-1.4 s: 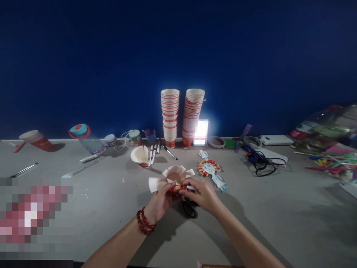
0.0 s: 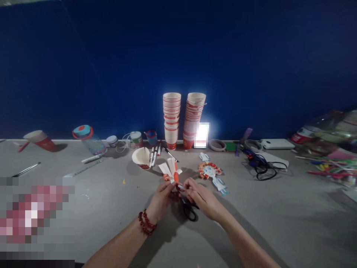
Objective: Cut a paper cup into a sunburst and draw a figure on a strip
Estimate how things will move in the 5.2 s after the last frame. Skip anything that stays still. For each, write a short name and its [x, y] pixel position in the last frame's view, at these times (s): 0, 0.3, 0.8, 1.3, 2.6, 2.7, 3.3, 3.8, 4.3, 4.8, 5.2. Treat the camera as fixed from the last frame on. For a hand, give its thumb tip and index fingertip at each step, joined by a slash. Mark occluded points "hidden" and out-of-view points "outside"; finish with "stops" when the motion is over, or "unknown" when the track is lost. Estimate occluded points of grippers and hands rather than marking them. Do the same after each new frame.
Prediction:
white marker pen: [182, 188] [180, 192] hidden hidden [175, 196] [175, 196] hidden hidden hidden hidden hidden
left hand: [177, 183]/[180, 186] [178, 184]/[182, 186] [181, 191]/[183, 182] [180, 190]/[183, 182] [179, 187]/[180, 187] [179, 187]/[180, 188] [182, 191]/[183, 190] [181, 190]/[184, 189] [182, 191]/[184, 191] [183, 193]/[182, 194] [183, 191]/[179, 193]
right hand: [188, 190]/[185, 192] [185, 193]/[182, 194] [183, 194]/[181, 195] [182, 193]/[182, 196] [178, 194]/[180, 193] [178, 194]/[180, 192] [182, 194]/[183, 197] [181, 196]/[180, 196] [180, 194]/[181, 196] [184, 195]/[186, 197] [185, 193]/[185, 196]

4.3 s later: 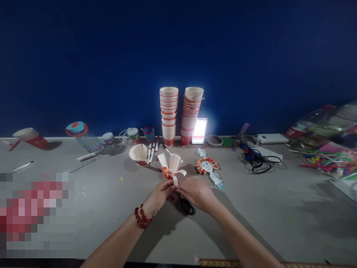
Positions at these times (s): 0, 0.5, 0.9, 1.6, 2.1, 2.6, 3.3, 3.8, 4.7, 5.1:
red and white paper cup cut into strips: [172, 169] [175, 170] [174, 171] [178, 173] [176, 171] [179, 171] [178, 171] [180, 172] [178, 171] [180, 174]
right hand: [178, 189]/[179, 191] [181, 190]/[183, 192] [183, 188]/[183, 191] [181, 188]/[180, 189] [184, 185]/[184, 188] [186, 188]/[185, 189] [185, 188]/[186, 190] [186, 189]/[185, 191] [185, 188]/[187, 192] [188, 188]/[189, 194]

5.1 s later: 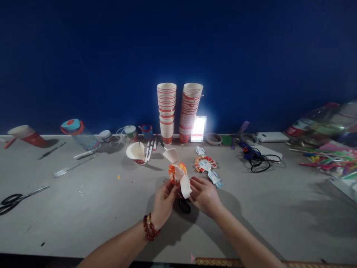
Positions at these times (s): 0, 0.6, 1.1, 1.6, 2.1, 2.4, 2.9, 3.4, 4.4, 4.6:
red and white paper cup cut into strips: [178, 173] [179, 177] [178, 176] [176, 175] [183, 184] [186, 189] [183, 192] [185, 195] stops
right hand: [185, 188]/[187, 193] [184, 188]/[183, 192] [185, 188]/[184, 191] [187, 190]/[187, 192] [191, 176]/[188, 176] [191, 177]/[191, 181] [189, 182]/[198, 193] [189, 184]/[198, 193] [188, 185]/[194, 193] [189, 183]/[194, 193]

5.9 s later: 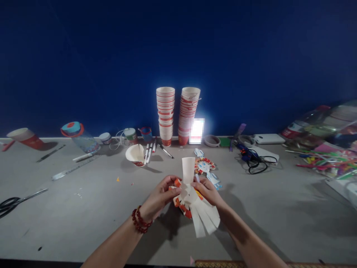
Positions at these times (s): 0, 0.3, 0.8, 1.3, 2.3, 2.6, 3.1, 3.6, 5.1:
red and white paper cup cut into strips: [190, 197] [186, 196] [190, 195] [191, 195] [193, 203] [193, 202] [192, 201] [193, 199] [190, 198]
left hand: [183, 190]/[181, 183] [183, 192]/[180, 187] [183, 192]/[180, 180] [183, 190]/[181, 180] [186, 201]/[186, 201] [187, 199]/[187, 200] [185, 193]/[186, 194] [184, 191]/[183, 194] [185, 194]/[183, 199]
right hand: [189, 183]/[186, 190] [187, 185]/[193, 194] [189, 182]/[189, 190] [190, 182]/[192, 188] [187, 191]/[191, 193] [186, 190]/[190, 193] [186, 190]/[187, 190] [187, 188]/[187, 188] [187, 187]/[190, 190]

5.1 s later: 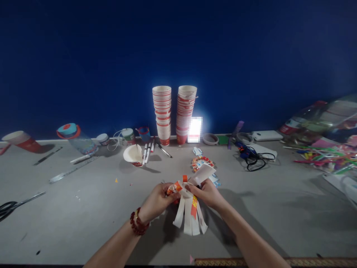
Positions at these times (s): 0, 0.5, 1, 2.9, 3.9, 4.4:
red and white paper cup cut into strips: [188, 197] [186, 197] [189, 196] [167, 173] [158, 163] [152, 161]
black-handled scissors: hidden hidden hidden [181, 202] [187, 187] [186, 192]
left hand: [183, 193]/[181, 198] [182, 190]/[183, 193] [183, 190]/[182, 197] [167, 175]/[164, 172] [155, 167]/[153, 163] [150, 166]/[148, 161]
right hand: [185, 186]/[188, 190] [185, 187]/[192, 191] [186, 185]/[191, 189] [182, 195]/[183, 194] [193, 193]/[192, 192] [181, 195]/[187, 195]

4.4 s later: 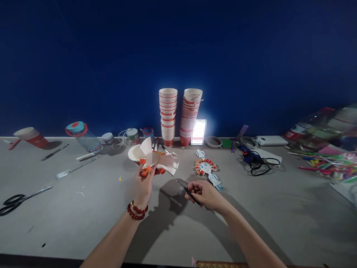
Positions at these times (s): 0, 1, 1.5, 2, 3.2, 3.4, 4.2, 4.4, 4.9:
red and white paper cup cut into strips: [156, 161] [164, 167] [164, 168] [163, 168] [161, 168] [161, 168] [179, 182] [185, 189] [191, 198]
black-handled scissors: [189, 193] [185, 189] [185, 189] [184, 190] [184, 190] [182, 190] [184, 207] [184, 207] hidden
left hand: [155, 166]/[152, 161] [161, 173]/[159, 169] [160, 175]/[159, 172] [162, 173]/[159, 168] [160, 170]/[157, 167] [160, 170]/[156, 167] [173, 178]/[173, 175] [179, 182]/[179, 181] [185, 193]/[180, 197]
right hand: [184, 196]/[190, 196] [182, 195]/[190, 195] [182, 194]/[191, 197] [182, 193]/[191, 197] [180, 195]/[190, 197] [179, 196]/[187, 197] [193, 190]/[188, 185] [192, 183]/[186, 179] [190, 185]/[192, 192]

